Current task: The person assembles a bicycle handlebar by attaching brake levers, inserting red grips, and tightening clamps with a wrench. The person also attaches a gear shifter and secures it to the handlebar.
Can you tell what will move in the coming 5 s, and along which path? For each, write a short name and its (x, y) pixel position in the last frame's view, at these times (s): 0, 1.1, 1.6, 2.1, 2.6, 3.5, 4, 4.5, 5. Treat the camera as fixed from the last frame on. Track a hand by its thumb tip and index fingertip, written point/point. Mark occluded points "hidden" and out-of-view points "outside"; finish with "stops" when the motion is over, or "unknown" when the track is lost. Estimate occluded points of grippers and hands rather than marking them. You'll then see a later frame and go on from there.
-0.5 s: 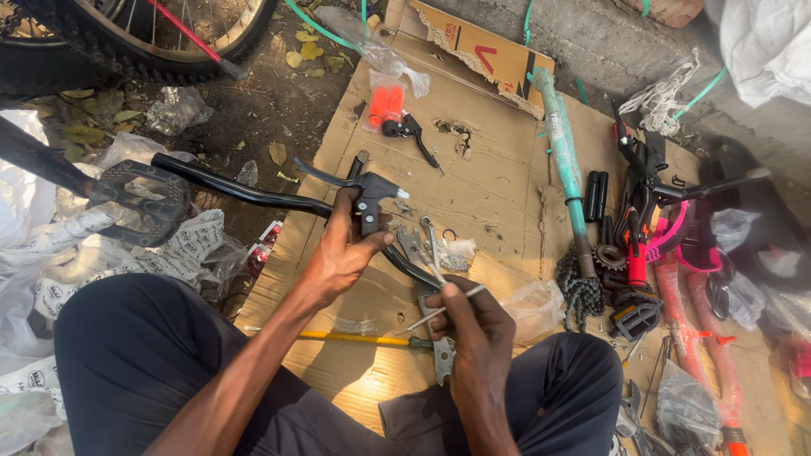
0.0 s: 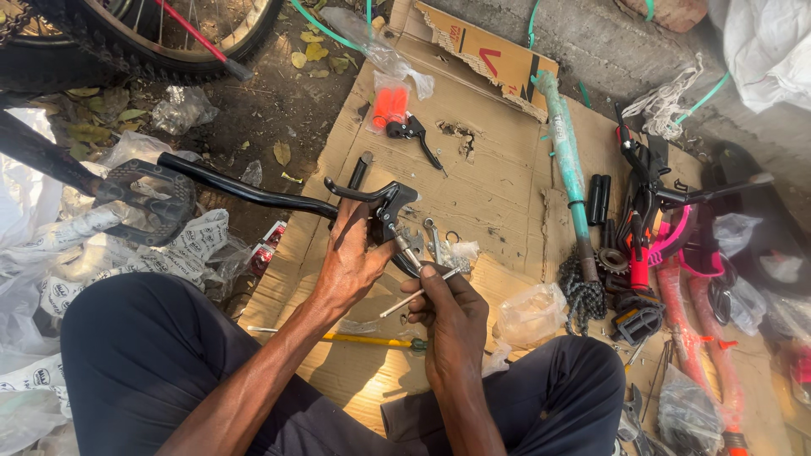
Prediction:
black bicycle handlebar with stem: (340, 214) (336, 220) (331, 178) (381, 164) (342, 158) (342, 145) (342, 142) (369, 150) (369, 148)
black brake lever with silver adjuster: (387, 198) (417, 198) stops
black brake lever: (416, 132) (416, 132) (416, 132) hidden hidden (465, 175) (528, 126) (538, 128) (544, 112)
silver T-handle socket wrench: (416, 269) (395, 331) stops
left hand: (401, 241)/(391, 199) (413, 279)/(415, 253) (454, 176)/(433, 170) (503, 183)/(456, 180) (476, 145)/(441, 149) (444, 133)/(423, 135) (438, 127)/(418, 131) (515, 175)/(506, 95) (526, 145)/(517, 97)
right hand: (430, 272)/(417, 271) (425, 322)/(428, 313) (440, 329)/(433, 330) (433, 330)/(430, 331) (436, 302)/(432, 297) (490, 172)/(487, 167) (614, 145)/(613, 143) (622, 126)/(623, 124) (571, 182)/(581, 172)

